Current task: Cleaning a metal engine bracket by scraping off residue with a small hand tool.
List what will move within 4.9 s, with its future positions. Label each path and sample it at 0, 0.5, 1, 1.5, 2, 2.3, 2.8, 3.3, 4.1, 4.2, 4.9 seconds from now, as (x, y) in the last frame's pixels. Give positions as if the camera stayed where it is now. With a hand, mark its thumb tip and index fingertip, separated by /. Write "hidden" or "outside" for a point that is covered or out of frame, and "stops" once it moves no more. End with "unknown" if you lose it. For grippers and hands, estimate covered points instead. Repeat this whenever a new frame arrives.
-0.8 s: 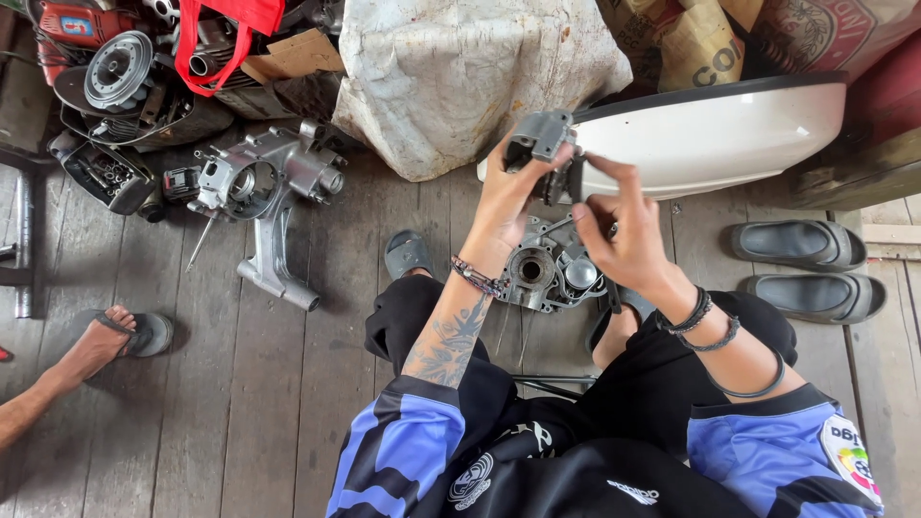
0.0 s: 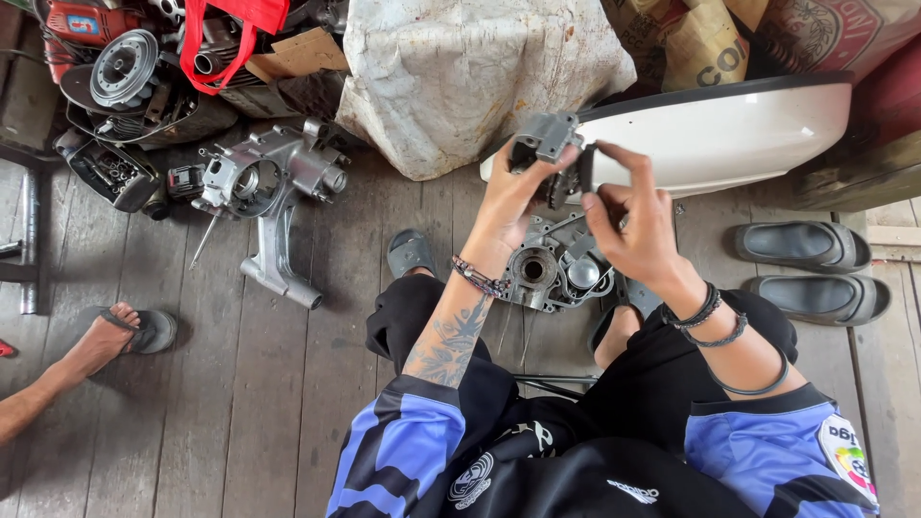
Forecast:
long dark scraping tool: (589, 184) (585, 189) (581, 191) (580, 212) (583, 230) (578, 235) (582, 238) (578, 241) (604, 229) (598, 239) (597, 226)
left hand: (573, 150)/(554, 141) (572, 148)/(553, 140) (568, 147)/(551, 138) (570, 146)/(554, 132) (577, 150)/(554, 131) (570, 150)/(547, 130) (576, 145)/(556, 134) (566, 141)/(547, 128) (593, 159)/(568, 139) (586, 155)/(560, 136) (579, 156)/(562, 132)
right hand: (596, 192)/(605, 142) (589, 198)/(599, 148) (586, 198)/(595, 149) (579, 207)/(592, 158) (577, 208)/(591, 159) (574, 208)/(593, 161) (579, 208)/(598, 164) (569, 215)/(586, 171) (601, 187)/(620, 139) (590, 202)/(608, 152) (587, 192)/(609, 138)

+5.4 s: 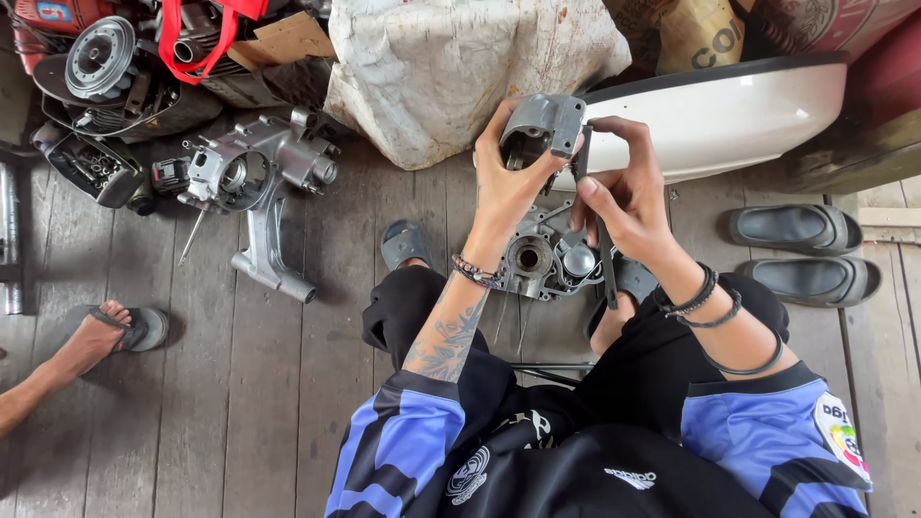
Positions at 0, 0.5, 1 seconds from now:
grey metal engine bracket: (545, 131) (531, 128) (519, 123)
left hand: (566, 154)/(545, 112) (554, 139)/(538, 112) (541, 128)/(534, 104)
right hand: (585, 181)/(602, 124) (574, 179)/(588, 120) (566, 183)/(584, 126)

